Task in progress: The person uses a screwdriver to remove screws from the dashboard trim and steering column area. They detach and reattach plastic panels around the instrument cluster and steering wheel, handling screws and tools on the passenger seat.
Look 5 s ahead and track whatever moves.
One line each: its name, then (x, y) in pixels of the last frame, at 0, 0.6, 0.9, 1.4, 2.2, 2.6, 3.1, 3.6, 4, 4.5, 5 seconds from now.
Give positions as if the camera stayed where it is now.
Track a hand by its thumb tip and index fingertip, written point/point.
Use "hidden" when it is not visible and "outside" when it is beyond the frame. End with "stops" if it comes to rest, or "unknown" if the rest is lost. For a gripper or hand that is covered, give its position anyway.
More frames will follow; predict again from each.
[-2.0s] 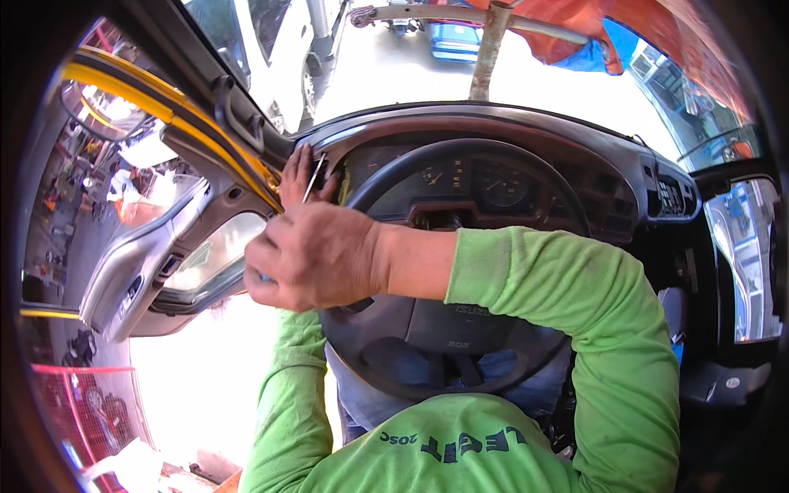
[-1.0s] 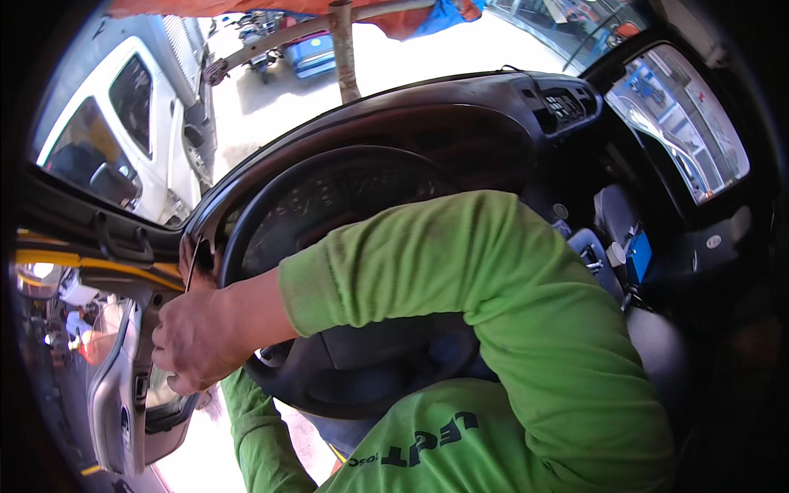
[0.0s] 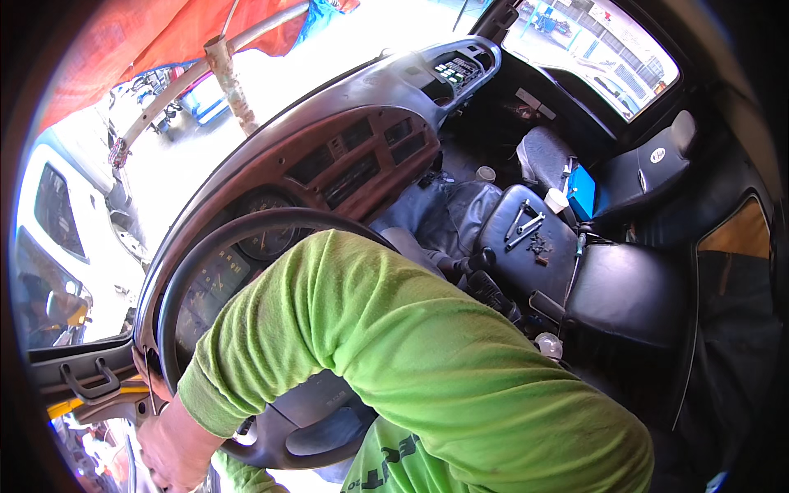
blue-handled screwdriver: (153, 404) (147, 407) (147, 405) (151, 435) (148, 421) (147, 433) (148, 424) (150, 428) (152, 420) (147, 436) (156, 447)
left hand: (164, 387)/(138, 389) (167, 401)/(143, 403) (168, 383)/(140, 388) (182, 337)/(139, 347) (203, 351)/(181, 388) stops
right hand: (172, 470)/(167, 479) (180, 468)/(174, 464) (193, 461)/(187, 455) (174, 435)/(162, 437) (160, 414)/(142, 425) (147, 422)/(138, 440) (145, 414)/(139, 436) (150, 422)/(139, 435) (156, 415)/(140, 422) (147, 430)/(135, 439) (155, 440)/(143, 450)

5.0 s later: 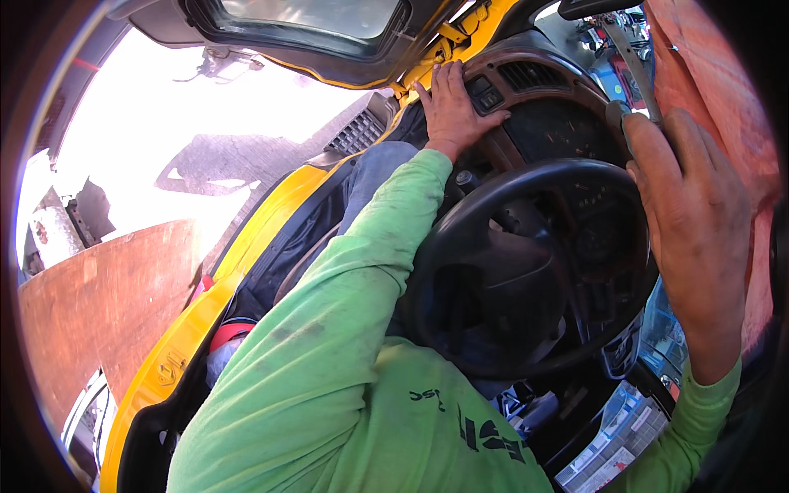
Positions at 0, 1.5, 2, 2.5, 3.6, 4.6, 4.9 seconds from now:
blue-handled screwdriver: (619, 121) (674, 398) (552, 449) hidden (459, 425) (595, 390) (594, 389)
left hand: (505, 116)/(454, 62) (485, 105)/(452, 54) (431, 60)/(403, 23) (401, 108)/(368, 79) (397, 111)/(370, 95) (607, 226)/(600, 196) (563, 351)/(580, 300)
right hand: (642, 155)/(646, 110) (688, 449)/(696, 435) (567, 449)/(571, 451) (470, 409)/(470, 410) (475, 415)/(475, 415) (575, 411)/(579, 399) (583, 381)/(584, 374)

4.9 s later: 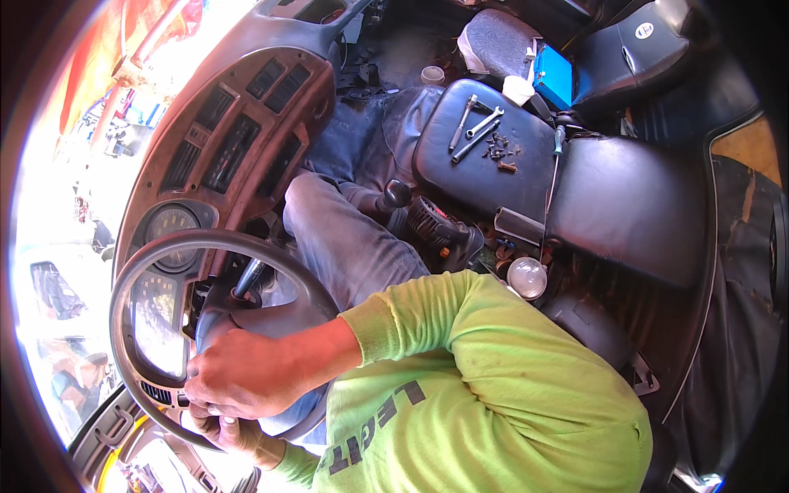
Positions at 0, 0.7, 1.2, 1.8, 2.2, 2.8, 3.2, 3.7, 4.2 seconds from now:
blue-handled screwdriver: (227, 304) (216, 368) (220, 354) (217, 387) (216, 394) (221, 390) (223, 393) (237, 418) (219, 467)
small screw: hidden hidden (195, 432) (198, 443) (197, 448) (191, 445) (191, 443) (192, 455) (198, 459)
left hand: (226, 418)/(197, 384) (188, 441)/(187, 430) (194, 441)/(184, 425) (193, 448)/(186, 431) (191, 451)/(186, 435) (185, 450)/(177, 431) (184, 444)/(179, 431) (183, 462)/(182, 456) (199, 467)/(195, 462)
right hand: (220, 409)/(217, 400) (213, 307)/(219, 312) (228, 312)/(228, 311) (228, 369)/(225, 353) (232, 384)/(224, 361) (244, 392)/(229, 364) (251, 397)/(236, 368) (274, 425)/(252, 409) (252, 467)/(229, 474)

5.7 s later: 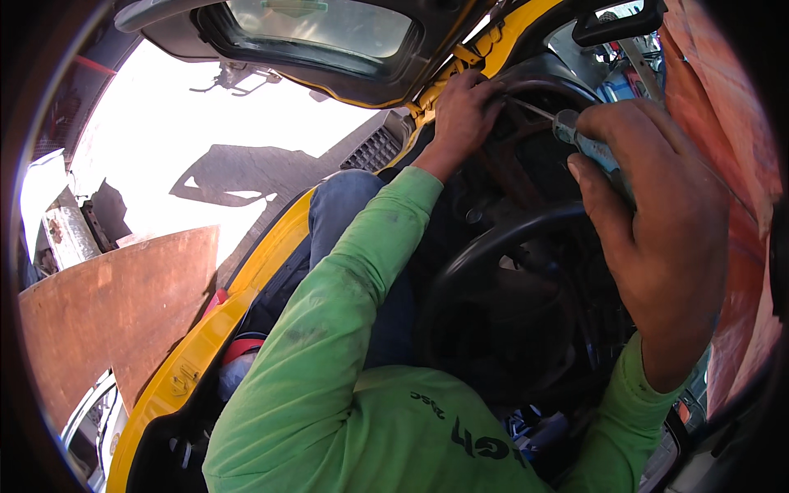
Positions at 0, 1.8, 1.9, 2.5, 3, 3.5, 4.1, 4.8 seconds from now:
blue-handled screwdriver: (567, 126) (526, 131) (524, 133) (503, 126) (533, 124) (518, 130) (518, 123) (465, 144)
left hand: (500, 105)/(497, 91) (492, 110)/(493, 89) (493, 111)/(495, 87) (498, 109)/(499, 84) (497, 107)/(498, 84) (497, 108)/(499, 84) (496, 110)/(498, 85) (389, 145)/(445, 132)
right hand: (596, 159)/(594, 127) (569, 176)/(558, 118) (567, 176)/(557, 115) (511, 175)/(495, 112) (546, 171)/(536, 93) (532, 176)/(523, 88) (521, 171)/(517, 70) (712, 276)/(756, 164)

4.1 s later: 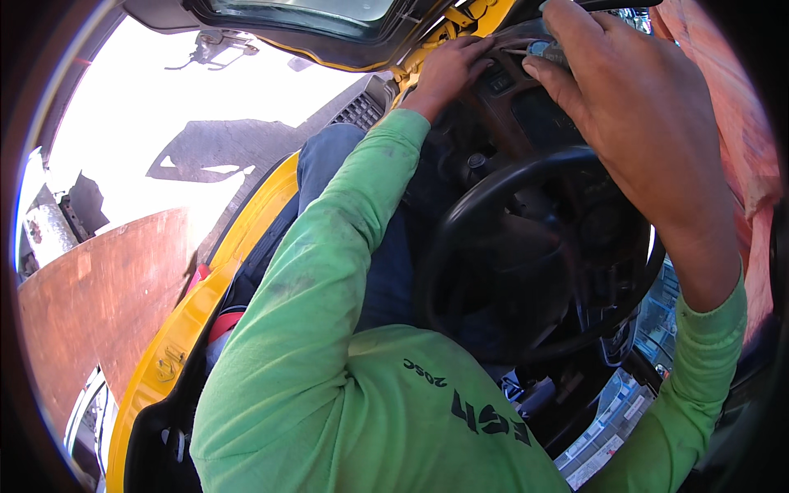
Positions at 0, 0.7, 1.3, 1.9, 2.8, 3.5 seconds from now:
blue-handled screwdriver: (540, 52) (490, 64) (499, 19) (437, 20) (407, 8) (464, 23)
left hand: (490, 65)/(491, 42) (433, 38)/(464, 58) outside outside outside outside

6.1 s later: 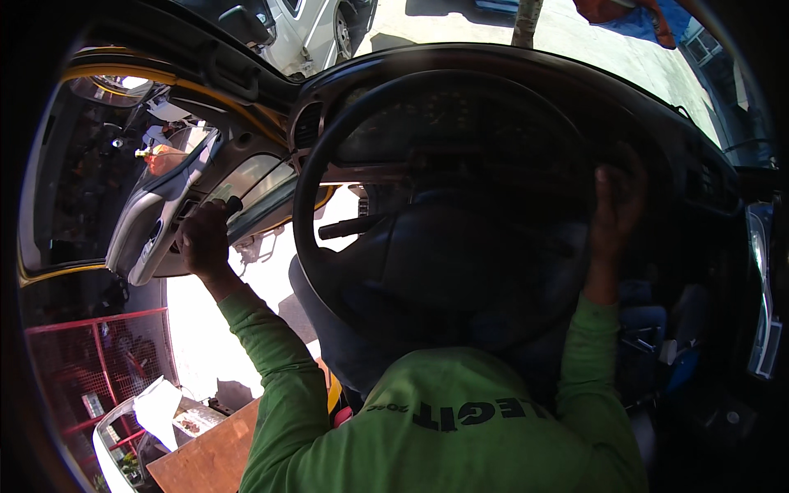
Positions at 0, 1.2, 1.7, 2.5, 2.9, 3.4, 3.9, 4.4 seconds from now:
blue-handled screwdriver: (233, 205) (246, 208) (247, 214) (238, 210) (266, 194) (259, 220) (242, 216) (248, 213)
left hand: (209, 212)/(204, 223) (225, 243)/(233, 237) (216, 231)/(234, 232) (206, 232)/(221, 225) (255, 215)/(274, 192) (251, 230)/(264, 234) (236, 222)/(243, 233) (242, 220)/(252, 218)

